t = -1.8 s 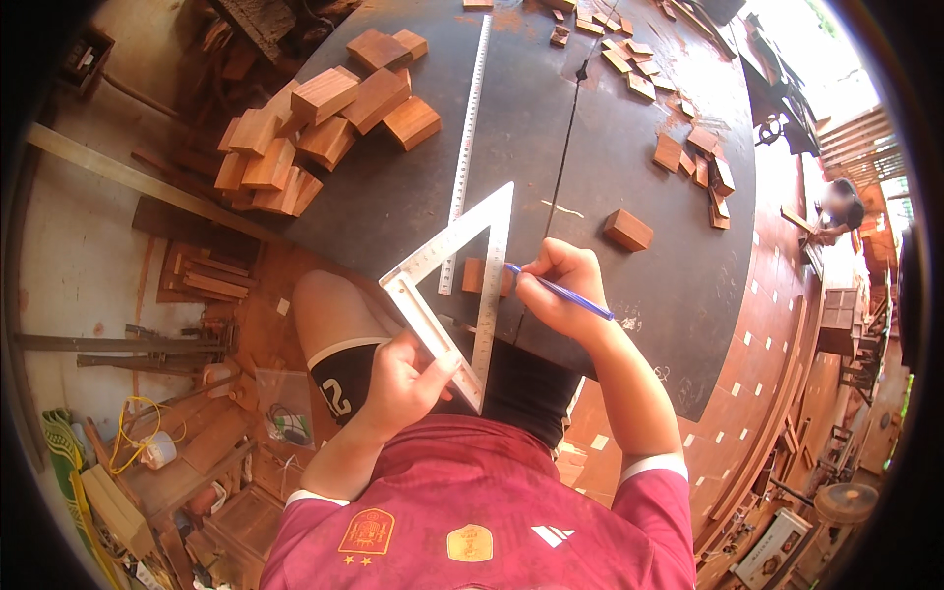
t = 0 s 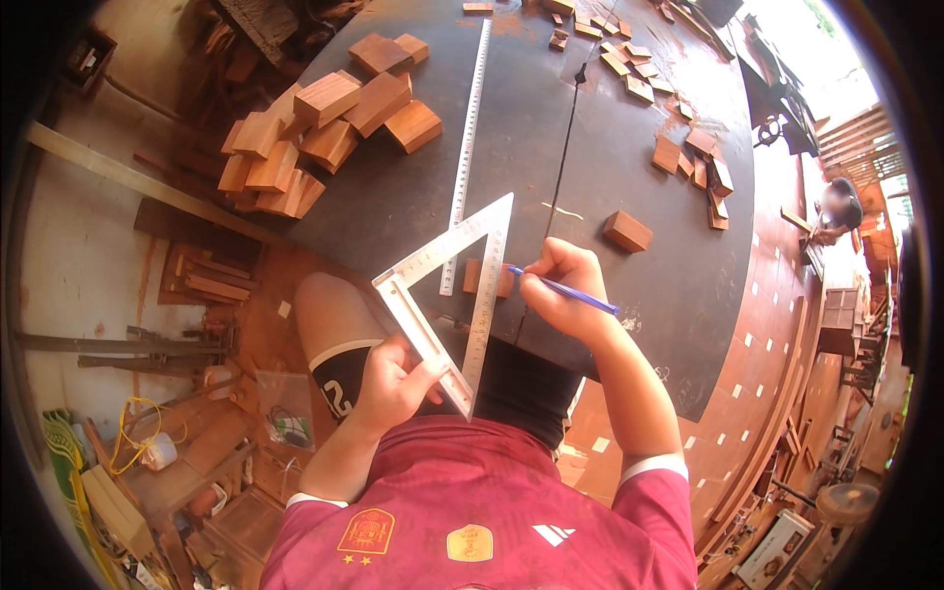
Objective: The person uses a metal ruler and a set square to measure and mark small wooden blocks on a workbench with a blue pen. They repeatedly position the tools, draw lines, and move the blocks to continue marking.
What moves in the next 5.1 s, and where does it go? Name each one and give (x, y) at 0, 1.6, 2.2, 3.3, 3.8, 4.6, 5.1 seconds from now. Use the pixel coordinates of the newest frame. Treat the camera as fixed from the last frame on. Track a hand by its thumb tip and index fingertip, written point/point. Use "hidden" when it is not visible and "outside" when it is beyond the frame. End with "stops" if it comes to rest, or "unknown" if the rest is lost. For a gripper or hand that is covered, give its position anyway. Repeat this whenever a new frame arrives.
metal triangular set square: (484, 308) (487, 298) (487, 299) (486, 299) (468, 295) stops
blue pen: (563, 291) (563, 288) (558, 294) (569, 294) (552, 286) (542, 291) (541, 304)
left hand: (441, 359)/(441, 349) (442, 348)/(444, 339) (447, 348)/(440, 341) (443, 350)/(441, 339) (424, 347)/(427, 329) (420, 337)/(418, 335) (421, 338)/(417, 337)
right hand: (524, 277)/(539, 282) (525, 271)/(541, 277) (522, 275)/(542, 283) (522, 289)/(541, 296) (516, 271)/(526, 275) (510, 273)/(521, 275) (503, 296)/(515, 298)

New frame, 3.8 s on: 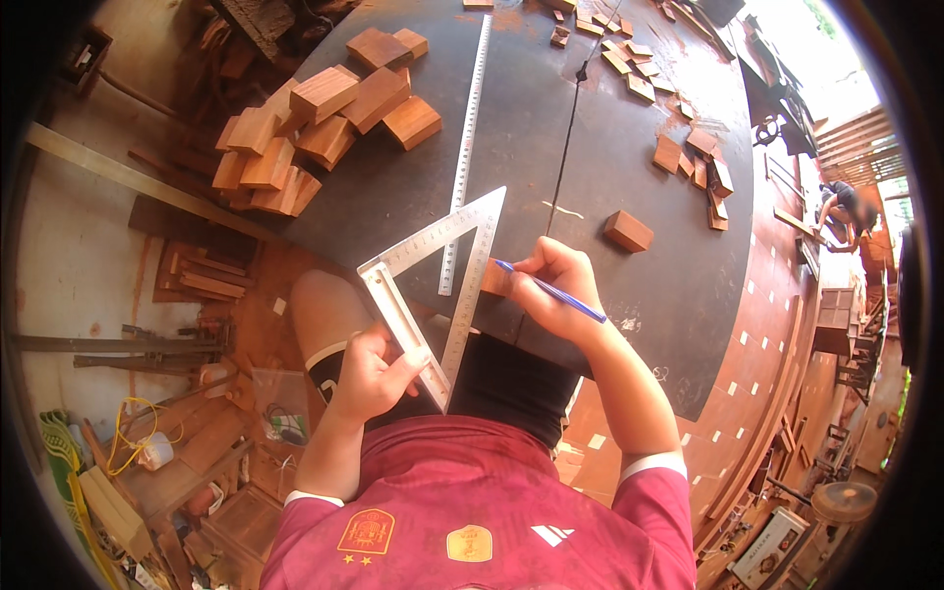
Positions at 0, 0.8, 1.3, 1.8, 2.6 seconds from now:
metal triangular set square: (466, 299) (467, 298) (465, 298) (404, 270) (397, 235)
blue pen: (552, 291) (542, 296) (540, 309) (565, 275) (548, 252)
small reddish wooden block: (491, 276) (491, 276) (491, 276) (491, 276) (522, 228)
left hand: (422, 353)/(424, 335) (418, 342)/(415, 340) (419, 343)/(415, 343) (350, 317)/(355, 311) (353, 295)/(318, 262)
right hand: (515, 275)/(525, 279) (509, 277)/(521, 280) (502, 301)/(514, 303) (529, 244)/(533, 247) (521, 241)/(540, 220)

